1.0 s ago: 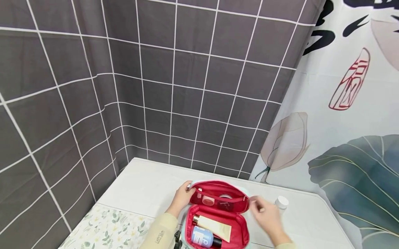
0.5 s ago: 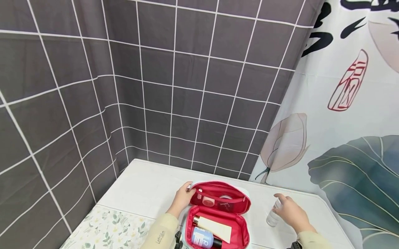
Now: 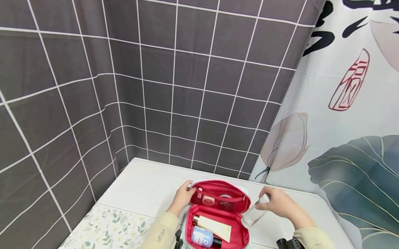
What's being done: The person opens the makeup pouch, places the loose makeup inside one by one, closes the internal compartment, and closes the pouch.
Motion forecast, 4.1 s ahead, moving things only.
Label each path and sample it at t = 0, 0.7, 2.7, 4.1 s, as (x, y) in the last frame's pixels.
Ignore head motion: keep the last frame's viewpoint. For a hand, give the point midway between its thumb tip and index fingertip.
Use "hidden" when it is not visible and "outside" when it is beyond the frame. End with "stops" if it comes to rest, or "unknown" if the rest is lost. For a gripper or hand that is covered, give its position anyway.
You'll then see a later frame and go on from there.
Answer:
clear bottle with white cap: (256, 211) (229, 217) (218, 218) (218, 218)
left hand: (197, 186) (197, 187) (242, 203) (238, 203)
right hand: (261, 205) (240, 221) (250, 198) (251, 200)

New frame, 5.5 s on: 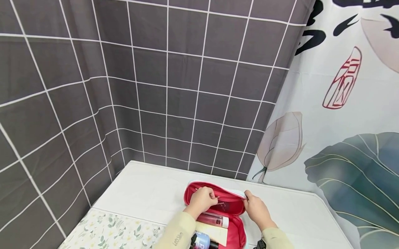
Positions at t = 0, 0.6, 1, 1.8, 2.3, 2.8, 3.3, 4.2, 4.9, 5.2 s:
left hand: (218, 202) (212, 202) (207, 201) (195, 199) (190, 196) (187, 194) (187, 192) (195, 205) (214, 214) (213, 216)
right hand: (249, 200) (249, 199) (249, 199) (249, 200) (249, 200) (248, 200) (246, 205) (247, 213) (248, 199) (245, 203)

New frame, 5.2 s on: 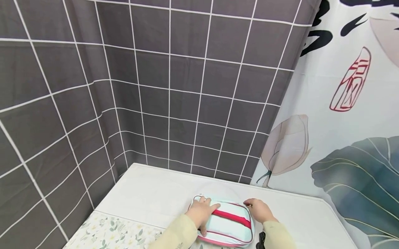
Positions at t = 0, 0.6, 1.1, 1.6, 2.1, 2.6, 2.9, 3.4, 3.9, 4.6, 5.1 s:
light blue makeup pouch with red lining and strap: (223, 222) (222, 222) (222, 222) (223, 222) (221, 217) (219, 215) stops
right hand: (248, 208) (253, 211) (258, 216) (262, 222) (262, 223) (259, 222) (257, 222) (252, 226) (246, 232) (243, 232) (240, 234)

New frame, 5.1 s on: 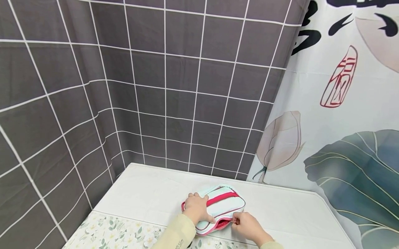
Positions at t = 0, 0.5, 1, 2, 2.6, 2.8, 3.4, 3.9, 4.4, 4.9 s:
left hand: (213, 211) (213, 211) (213, 211) (215, 216) (213, 216) (213, 216) (211, 214) (210, 213) (209, 214) (211, 225)
right hand: (238, 228) (235, 229) (230, 230) (241, 207) (243, 211) (243, 215) (242, 224) (237, 234) (231, 236) (246, 211)

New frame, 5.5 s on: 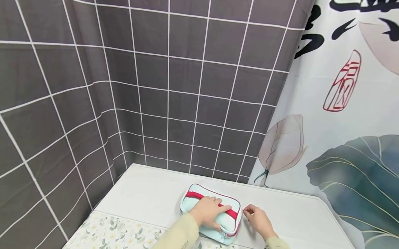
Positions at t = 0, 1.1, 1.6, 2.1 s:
left hand: (229, 222) (232, 214) (233, 215) (188, 234)
right hand: (247, 215) (249, 229) (241, 236) (240, 197)

